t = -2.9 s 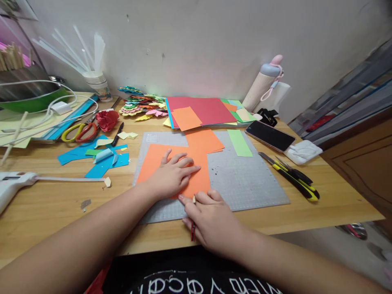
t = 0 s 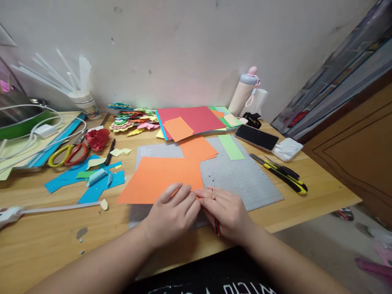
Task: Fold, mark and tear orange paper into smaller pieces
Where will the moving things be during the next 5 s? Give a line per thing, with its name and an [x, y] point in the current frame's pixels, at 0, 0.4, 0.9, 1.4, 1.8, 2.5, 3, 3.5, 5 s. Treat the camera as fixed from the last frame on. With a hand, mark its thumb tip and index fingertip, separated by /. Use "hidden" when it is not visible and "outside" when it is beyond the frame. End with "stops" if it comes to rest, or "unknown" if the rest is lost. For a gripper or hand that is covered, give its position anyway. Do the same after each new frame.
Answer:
large orange paper sheet: [164, 180] [176, 186] [183, 195] [177, 207] [178, 210] [179, 180] [191, 211] [191, 213] [185, 180]
red and black pencil: [217, 224] [234, 230] [251, 229] [246, 239] [242, 246] hidden hidden [239, 218] [211, 230]
left hand: [196, 204]/[194, 206] [164, 214]/[163, 219] [119, 224]/[119, 227] [178, 214]/[164, 198] [180, 207]/[168, 199] [173, 201]/[170, 194] [142, 232]/[140, 214] [157, 232]/[173, 215] [172, 214]/[189, 201]
right hand: [208, 206]/[196, 204] [223, 210]/[209, 210] [234, 213]/[222, 212] [229, 229]/[217, 228] [226, 228]/[217, 225] [221, 205]/[206, 190] [239, 226]/[230, 219] [228, 217]/[216, 209] [204, 221]/[197, 205]

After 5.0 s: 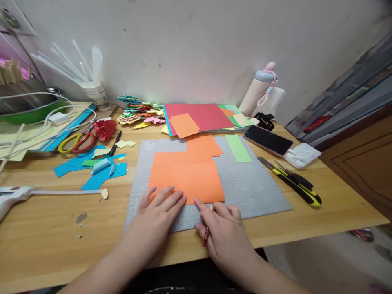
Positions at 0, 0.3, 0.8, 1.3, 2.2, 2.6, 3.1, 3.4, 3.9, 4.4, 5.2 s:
red and black pencil: [207, 232] [237, 227] [237, 228] [237, 228] [199, 228] [211, 228] [250, 227] [257, 227] [234, 231] stops
left hand: [169, 210]/[187, 199] [168, 209]/[187, 200] [189, 213]/[189, 200] [148, 218]/[146, 221] [166, 200]/[168, 200] [167, 200]/[168, 199] [166, 199]/[168, 199] [171, 203]/[182, 205] [171, 209]/[188, 207] [133, 212]/[156, 211] [168, 182]/[164, 173]
right hand: [200, 222]/[195, 204] [228, 216]/[220, 202] [229, 216]/[221, 205] [228, 216]/[220, 205] [194, 217]/[189, 224] [205, 216]/[201, 223] [250, 213]/[239, 222] [248, 215]/[244, 222] [225, 221]/[223, 223] stops

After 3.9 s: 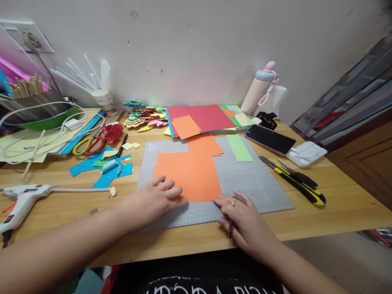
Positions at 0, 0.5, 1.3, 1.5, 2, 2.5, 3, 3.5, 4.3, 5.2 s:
large orange paper sheet: [186, 176] [185, 177] [185, 177] [185, 177] [189, 185] [187, 190] [199, 199] [200, 201] [201, 203] [196, 191]
red and black pencil: [232, 227] [231, 227] [231, 228] [230, 228] [280, 186] [236, 159] [257, 203] [241, 167] [241, 173] [240, 161]
left hand: [172, 205]/[188, 204] [137, 207]/[159, 207] [169, 181]/[166, 172] [182, 183]/[175, 165] [152, 177]/[165, 190] [136, 183]/[142, 193] [176, 178]/[182, 171] [180, 166]/[189, 159] [179, 167]/[189, 159] [174, 173]/[177, 161]
right hand: [223, 217]/[222, 219] [224, 218]/[221, 219] [223, 219]/[220, 219] [223, 219]/[220, 218] [265, 176]/[265, 177] [223, 164]/[235, 162] [239, 200]/[253, 203] [230, 168]/[240, 168] [232, 174]/[240, 174] [229, 159]/[237, 164]

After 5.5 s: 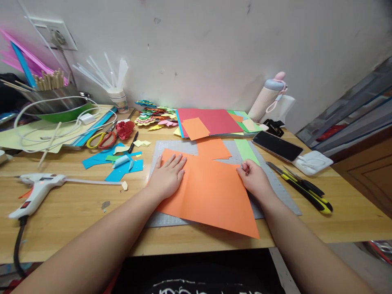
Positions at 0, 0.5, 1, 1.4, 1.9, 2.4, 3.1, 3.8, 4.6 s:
large orange paper sheet: [206, 191] [204, 189] [204, 189] [210, 192] [209, 193] [232, 205] [237, 195] [206, 156] [189, 187]
smaller orange paper rectangle: hidden hidden hidden hidden hidden [173, 181] [167, 164] [161, 149] [161, 149]
red and black pencil: [247, 169] [252, 171] [258, 197] [263, 204] [266, 232] [291, 248] [304, 243] [251, 212] [229, 181]
left hand: [183, 169]/[186, 158] [183, 170]/[187, 159] [179, 179]/[183, 167] [179, 179]/[183, 166] [174, 188]/[179, 173] [170, 182]/[169, 168] [154, 164]/[150, 170] [175, 175]/[170, 161] [146, 238]/[154, 220]
right hand: [238, 169]/[246, 172] [241, 169]/[251, 175] [243, 190]/[255, 199] [248, 194]/[259, 203] [246, 219]/[261, 231] [267, 231]/[283, 243] [279, 225]/[294, 235] [240, 200]/[246, 204] [214, 182]/[227, 182]

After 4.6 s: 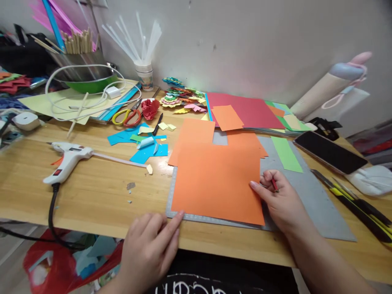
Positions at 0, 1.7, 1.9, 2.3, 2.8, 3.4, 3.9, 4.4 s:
large orange paper sheet: [219, 181] [215, 187] [209, 186] stops
smaller orange paper rectangle: [195, 133] [195, 133] [195, 133] [192, 130] [215, 121] stops
red and black pencil: [274, 184] [262, 176] [235, 142] [217, 128] [219, 141] [196, 146] [194, 147] [196, 138]
right hand: [252, 182]/[268, 185] [243, 176]/[257, 173] [223, 146]/[232, 142] [211, 130]/[220, 126] [212, 140]/[217, 137] [185, 165]/[194, 147] [184, 163]/[191, 147] [187, 153]/[192, 147]

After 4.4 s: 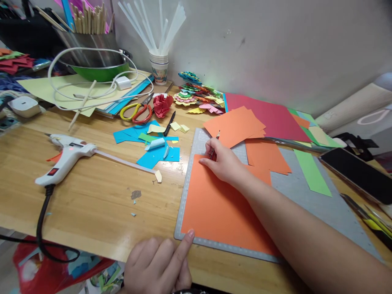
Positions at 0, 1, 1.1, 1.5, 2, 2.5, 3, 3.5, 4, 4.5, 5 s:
red and black pencil: [215, 144] [214, 143] [214, 143] [214, 147] [216, 145] [219, 147] [281, 225] [276, 265] [272, 261] stops
left hand: [177, 249]/[192, 231] [176, 250]/[192, 233] [176, 250]/[192, 233] [177, 250]/[192, 232] [183, 246]/[193, 232] [222, 223]/[216, 214] [235, 229]/[226, 209] [235, 232]/[227, 209] [236, 229]/[227, 209] [234, 230]/[226, 209] [234, 231]/[226, 209]
right hand: [202, 160]/[210, 154] [201, 160]/[209, 154] [201, 160]/[210, 154] [201, 161]/[210, 154] [202, 160]/[210, 155] [211, 156]/[209, 151] [274, 217]/[257, 224] [256, 255]/[257, 258] [250, 249]/[255, 258] stops

